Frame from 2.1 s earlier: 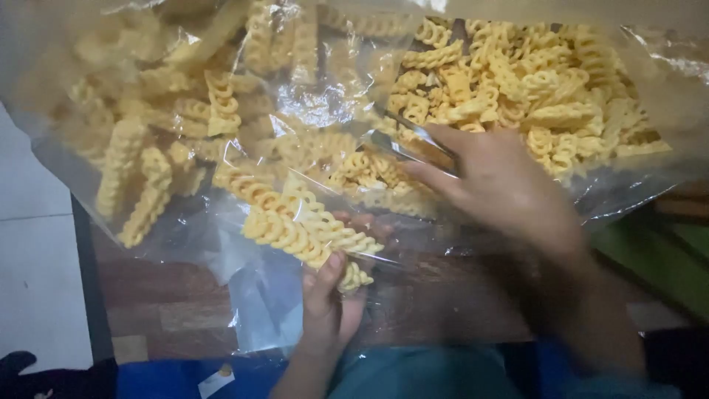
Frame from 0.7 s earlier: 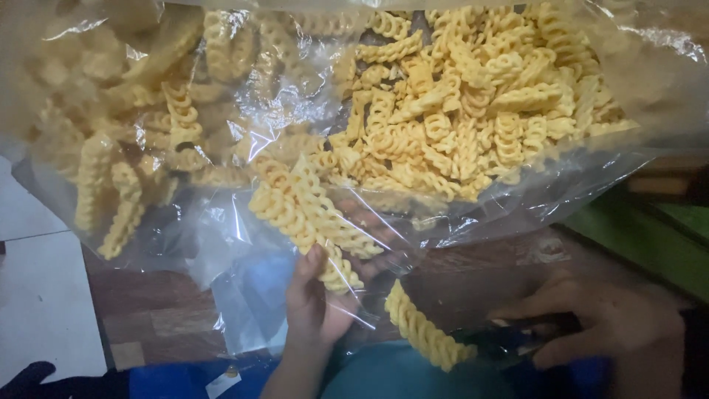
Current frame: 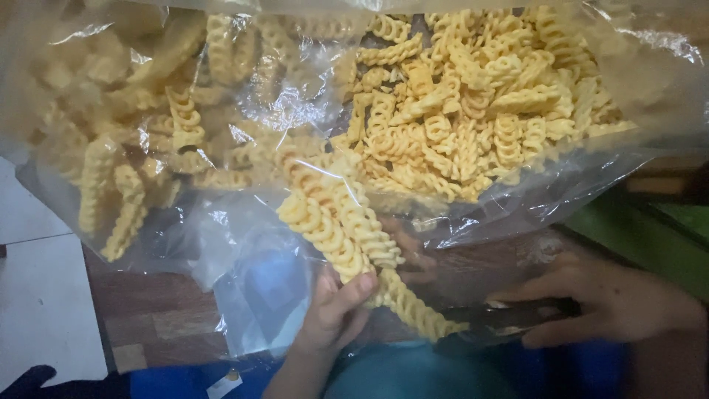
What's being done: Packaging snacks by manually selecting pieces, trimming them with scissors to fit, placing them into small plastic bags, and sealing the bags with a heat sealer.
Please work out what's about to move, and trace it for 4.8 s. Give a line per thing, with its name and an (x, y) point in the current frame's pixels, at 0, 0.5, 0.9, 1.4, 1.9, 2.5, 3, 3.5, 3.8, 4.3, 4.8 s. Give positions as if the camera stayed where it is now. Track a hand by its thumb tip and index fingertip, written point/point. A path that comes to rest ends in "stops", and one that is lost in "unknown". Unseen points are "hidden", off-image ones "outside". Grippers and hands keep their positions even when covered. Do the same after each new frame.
metal tongs: (515, 317) (496, 295) (498, 303) (529, 312) (491, 297) (501, 295) (473, 269) (444, 265) (439, 256) (577, 329) (505, 283)
small clear plastic snack bag: (338, 227) (325, 224) (311, 227) (317, 216) (337, 235) (325, 228) (314, 210) (305, 208) (314, 207) (281, 214) (342, 242)
yellow lattice snack stick: (415, 307) (395, 279) (404, 286) (433, 284) (406, 271) (401, 265) (384, 223) (335, 215) hidden hidden hidden
left hand: (375, 283)/(392, 226) (373, 275)/(378, 218) (352, 260)/(355, 224) (365, 266)/(365, 216) (403, 289)/(399, 232) (381, 281)/(363, 228) (339, 246)/(322, 200) (340, 238)/(324, 196) (365, 253)/(341, 205) (305, 252)/(309, 222) (378, 287)/(369, 239)
right hand: (521, 345)/(478, 321) (507, 318)/(470, 291) (497, 328)/(452, 300) (538, 338)/(501, 290) (495, 323)/(434, 264) (496, 326)/(472, 275) (466, 285)/(475, 236) (463, 287)/(474, 249) (461, 282)/(462, 247) (557, 376)/(552, 278) (456, 300)/(518, 220)

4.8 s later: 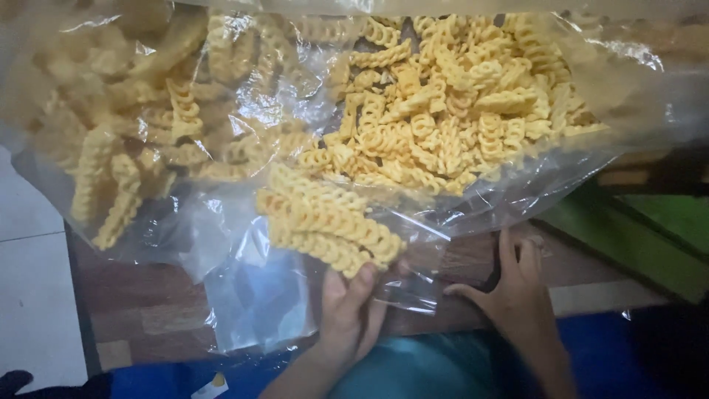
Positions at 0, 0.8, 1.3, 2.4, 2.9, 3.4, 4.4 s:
small clear plastic snack bag: (338, 227) (403, 243) (403, 262) (394, 267) (381, 258) (385, 252) (393, 247)
left hand: (373, 268)/(364, 226) outside/(445, 397) (417, 268)/(410, 232) (387, 246)/(395, 226) (352, 224)/(359, 193) (336, 218)/(333, 212) (338, 221)/(348, 215)
right hand: (447, 293)/(504, 215) (483, 244)/(469, 242) (451, 244)/(444, 217) (435, 238)/(434, 230) (440, 222)/(439, 215) (446, 214)/(462, 195) (462, 207)/(458, 206)

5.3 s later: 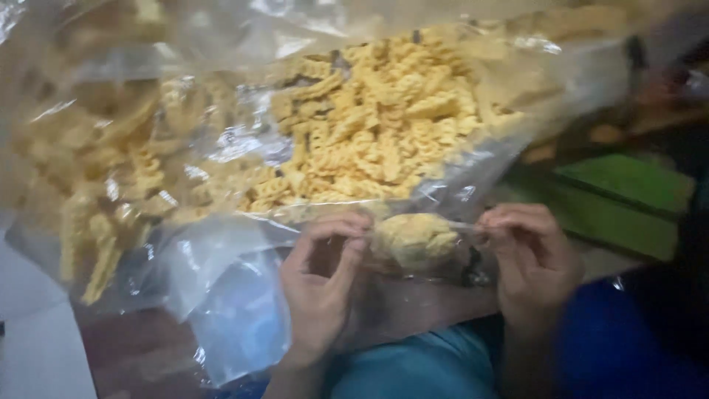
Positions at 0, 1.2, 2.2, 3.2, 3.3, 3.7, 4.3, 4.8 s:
small clear plastic snack bag: (418, 239) outside (692, 260) (465, 269) (445, 278) (488, 304) outside hidden
left hand: (360, 239)/(358, 235) outside (660, 228)/(662, 204) (462, 307)/(462, 299) (442, 312)/(445, 303) (473, 294)/(476, 296) (422, 239)/(429, 238) (343, 272)/(353, 273)
right hand: (492, 222)/(496, 223) outside outside (503, 275)/(502, 263) (503, 264)/(510, 278) (501, 330)/(487, 278) outside (492, 299)/(478, 292)

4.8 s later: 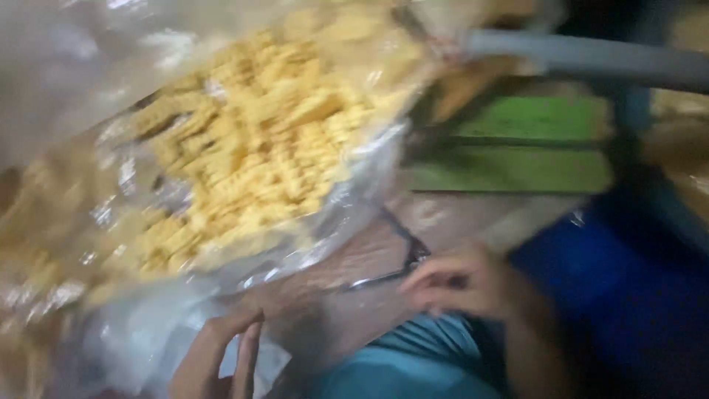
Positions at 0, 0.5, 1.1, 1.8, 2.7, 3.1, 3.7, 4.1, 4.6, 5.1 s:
metal tongs: (401, 257) (401, 257) (401, 257) (401, 257) (401, 257) (394, 269) (421, 274) (281, 213) (199, 206) (493, 274)
small clear plastic snack bag: hidden (196, 379) outside (294, 325) (259, 304) (231, 299) (223, 315) (193, 329) (140, 354) (180, 271)
yellow lattice snack stick: hidden hidden hidden hidden hidden hidden hidden hidden (89, 198) (423, 230)
left hand: (252, 324)/(264, 321) outside/(223, 374) outside (146, 369)/(84, 383) (252, 312)/(246, 303) (221, 314)/(208, 311) (217, 330)/(210, 326) (190, 335)/(182, 333) (173, 386)/(166, 384) (218, 312)/(217, 305)
right hand: (417, 301)/(406, 295) outside outside (317, 269)/(308, 257) (274, 291)/(267, 283) (369, 299)/(371, 260) (424, 320)/(413, 269) (243, 256)/(252, 181) (166, 235)/(191, 208) (504, 297)/(471, 272)

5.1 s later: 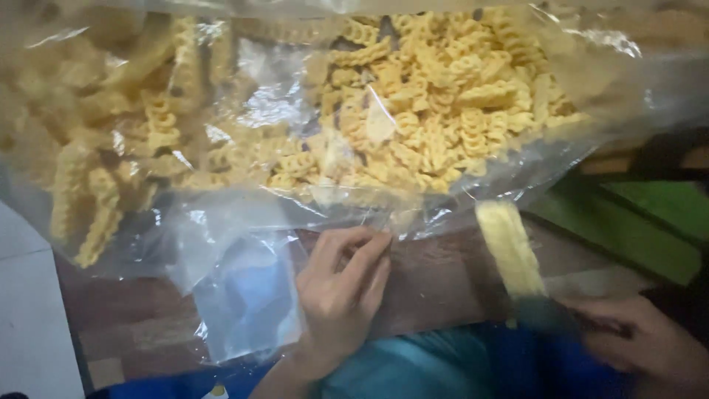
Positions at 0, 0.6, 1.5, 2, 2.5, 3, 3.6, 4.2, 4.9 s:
metal tongs: (554, 316) (482, 314) (442, 312) (445, 139) (359, 91) (410, 125) (533, 329) (480, 279) (481, 167)
small clear plastic snack bag: (360, 188) (444, 206) (372, 255) (262, 231) (270, 249) (268, 246) (323, 226) (381, 233) (284, 202)
yellow lattice snack stick: (510, 249) (452, 258) (375, 257) (268, 232) (270, 249) (268, 244) (318, 222) (370, 232) (271, 212)
yellow lattice snack stick: hidden hidden hidden hidden (263, 55) (329, 75) (445, 298) (395, 229) (298, 202)
left hand: (382, 245)/(387, 237) (460, 230)/(466, 215) (402, 292)/(402, 236) (277, 228)/(280, 212) (286, 243)/(291, 224) (279, 237)/(288, 217) (336, 216)/(352, 201) (424, 263)/(418, 237) (323, 215)/(298, 183)
right hand: (578, 342)/(545, 306) (526, 332)/(503, 332) (462, 329)/(435, 313) (436, 162)/(453, 102) (319, 106)/(330, 48) (380, 142)/(395, 119) (542, 350)/(509, 312) (490, 298)/(457, 262) (465, 185)/(479, 119)

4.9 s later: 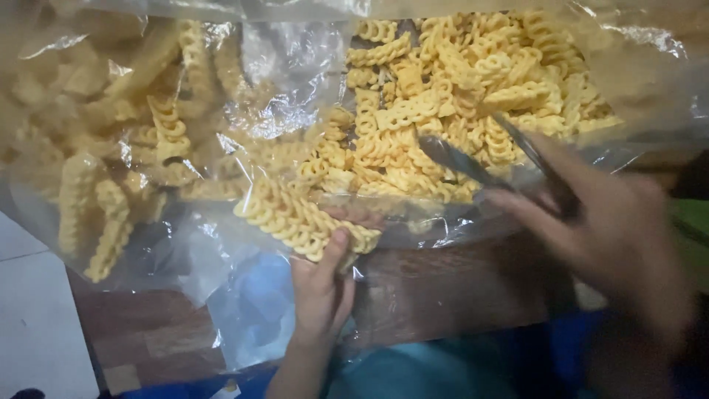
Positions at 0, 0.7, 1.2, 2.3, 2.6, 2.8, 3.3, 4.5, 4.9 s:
metal tongs: (504, 172) (346, 95) (372, 122) (594, 321) (580, 344) (566, 330) (562, 308) (517, 217) hidden
small clear plastic snack bag: (301, 216) (290, 223) (292, 221) (300, 224) (321, 223) (331, 227) (330, 227) (270, 228) (260, 239)
yellow lattice snack stick: (288, 227) (276, 236) (278, 234) (283, 234) (304, 231) (314, 233) (311, 233) (243, 236) (231, 249)
yellow lattice snack stick: (316, 216) (304, 222) (307, 221) (313, 219) (333, 220) (345, 224) (344, 221) hidden hidden
yellow lattice snack stick: hidden (280, 52) (315, 79) (484, 258) (462, 311) (449, 295) (457, 254) (290, 219) (280, 231)
left hand: (343, 231)/(314, 194) (332, 239)/(338, 223) (337, 236)/(340, 219) (332, 234)/(326, 198) (352, 238)/(352, 210) (363, 243)/(359, 215) (366, 249)/(352, 213) (305, 235)/(268, 196) (286, 249)/(273, 208)
right hand: (498, 204)/(512, 129) (340, 116)/(359, 78) (361, 154)/(391, 111) (598, 354)/(577, 294) (583, 375)/(551, 320) (564, 360)/(538, 307) (560, 342)/(542, 278) (533, 268)/(547, 181) (273, 143)/(318, 151)

